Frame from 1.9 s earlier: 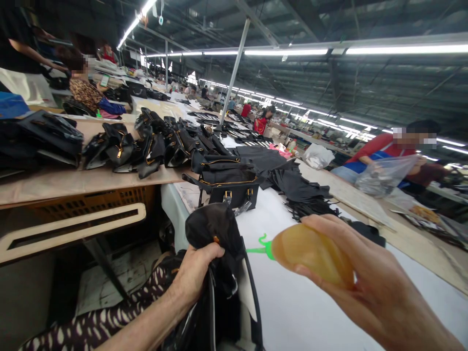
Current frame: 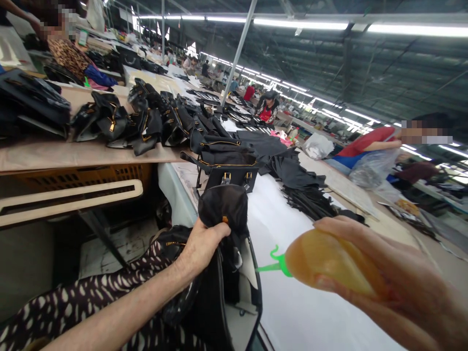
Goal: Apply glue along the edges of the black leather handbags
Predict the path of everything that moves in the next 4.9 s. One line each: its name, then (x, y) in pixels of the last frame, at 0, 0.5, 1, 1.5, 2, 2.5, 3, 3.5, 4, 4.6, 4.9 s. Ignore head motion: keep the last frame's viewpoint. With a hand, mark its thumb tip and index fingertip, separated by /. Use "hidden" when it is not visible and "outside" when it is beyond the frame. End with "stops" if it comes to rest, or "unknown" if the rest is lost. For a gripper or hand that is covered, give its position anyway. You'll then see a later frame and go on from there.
amber glue bottle with green nozzle: (329, 265) (344, 289) (329, 288) (330, 268) (313, 245) (309, 249) (310, 253) (309, 256) (309, 261) (312, 259) (306, 255)
black leather handbag with gold zipper: (218, 278) (218, 281) (221, 276) (222, 258) (213, 225) (213, 227) (213, 227) (213, 229) (214, 229) (222, 224) (220, 224)
left hand: (230, 228)/(227, 217) (233, 231)/(232, 223) (237, 237)/(255, 227) (235, 206)/(237, 209) (242, 219)/(245, 216) (241, 221)/(245, 218) (242, 221)/(245, 217) (242, 221)/(246, 218) (243, 223)/(246, 220) (240, 219)/(246, 215) (242, 227)/(248, 223)
right hand: (323, 276)/(319, 230) (341, 315)/(328, 250) (330, 294)/(317, 247) (344, 256)/(321, 242) (318, 240)/(314, 229) (309, 249)/(314, 232) (308, 251)/(312, 235) (306, 254)/(308, 238) (305, 258)/(307, 241) (314, 253)/(315, 238) (306, 254)/(310, 237)

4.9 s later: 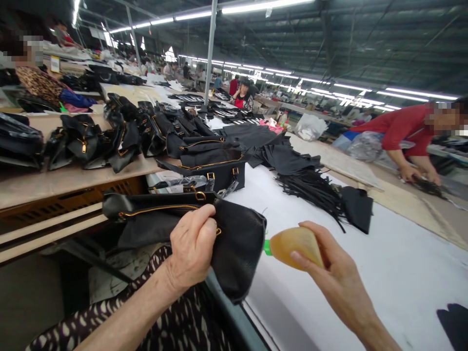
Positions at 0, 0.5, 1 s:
left hand: (214, 231)/(219, 226) (207, 228)/(214, 219) (206, 219)/(215, 214)
right hand: (294, 246)/(299, 226) (284, 243)/(291, 224) (296, 244)/(302, 225)

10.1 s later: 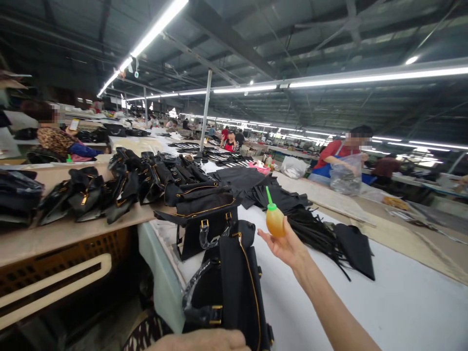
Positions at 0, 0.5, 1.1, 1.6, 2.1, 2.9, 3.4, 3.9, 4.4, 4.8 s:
amber glue bottle with green nozzle: (275, 220) (262, 221) (355, 248) (331, 273) (334, 285) (323, 311) (333, 293) (340, 280) (258, 207) (244, 202)
black leather handbag with gold zipper: (250, 292) (236, 290) (257, 268) (241, 284) (218, 301) (211, 301) (199, 288) (202, 261) (196, 272) (184, 268)
right hand: (276, 218)/(267, 219) (269, 213)/(263, 214) (368, 241)/(352, 231) (352, 266)/(337, 259) (359, 276)/(336, 263) (348, 293)/(316, 282) unknown

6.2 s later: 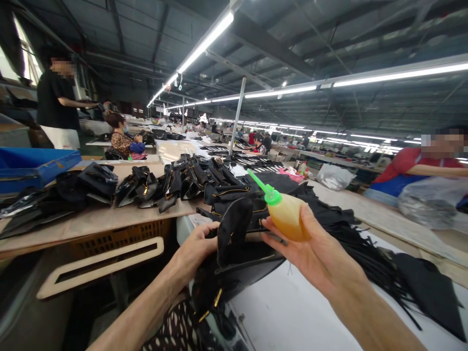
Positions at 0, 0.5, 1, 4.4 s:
amber glue bottle with green nozzle: (288, 215) (280, 214) (280, 208) (239, 296)
black leather handbag with gold zipper: (234, 263) (224, 266) (225, 259) outside
left hand: (230, 242)/(228, 237) (211, 227)/(205, 236) (218, 245)/(215, 231) (172, 311)/(191, 290)
right hand: (298, 205)/(277, 203) (291, 203)/(273, 200) (288, 198)/(274, 195) (234, 313)/(236, 267)

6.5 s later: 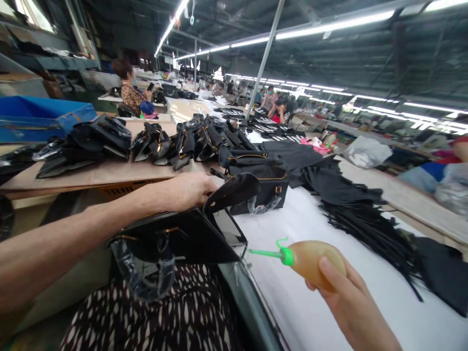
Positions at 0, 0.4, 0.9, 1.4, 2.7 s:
amber glue bottle with green nozzle: (315, 263) (316, 252) (305, 243) (299, 246) (309, 250)
black leather handbag with gold zipper: (183, 232) (213, 231) (216, 227) (216, 227) (222, 234)
left hand: (212, 202)/(209, 209) (225, 211)/(229, 214) (227, 206)/(230, 212) (229, 208)/(232, 213) (233, 215)/(239, 218)
right hand: (319, 256)/(308, 248) (322, 248)/(319, 241) (303, 247)/(315, 229) (298, 250)/(303, 232) (301, 248)/(308, 233)

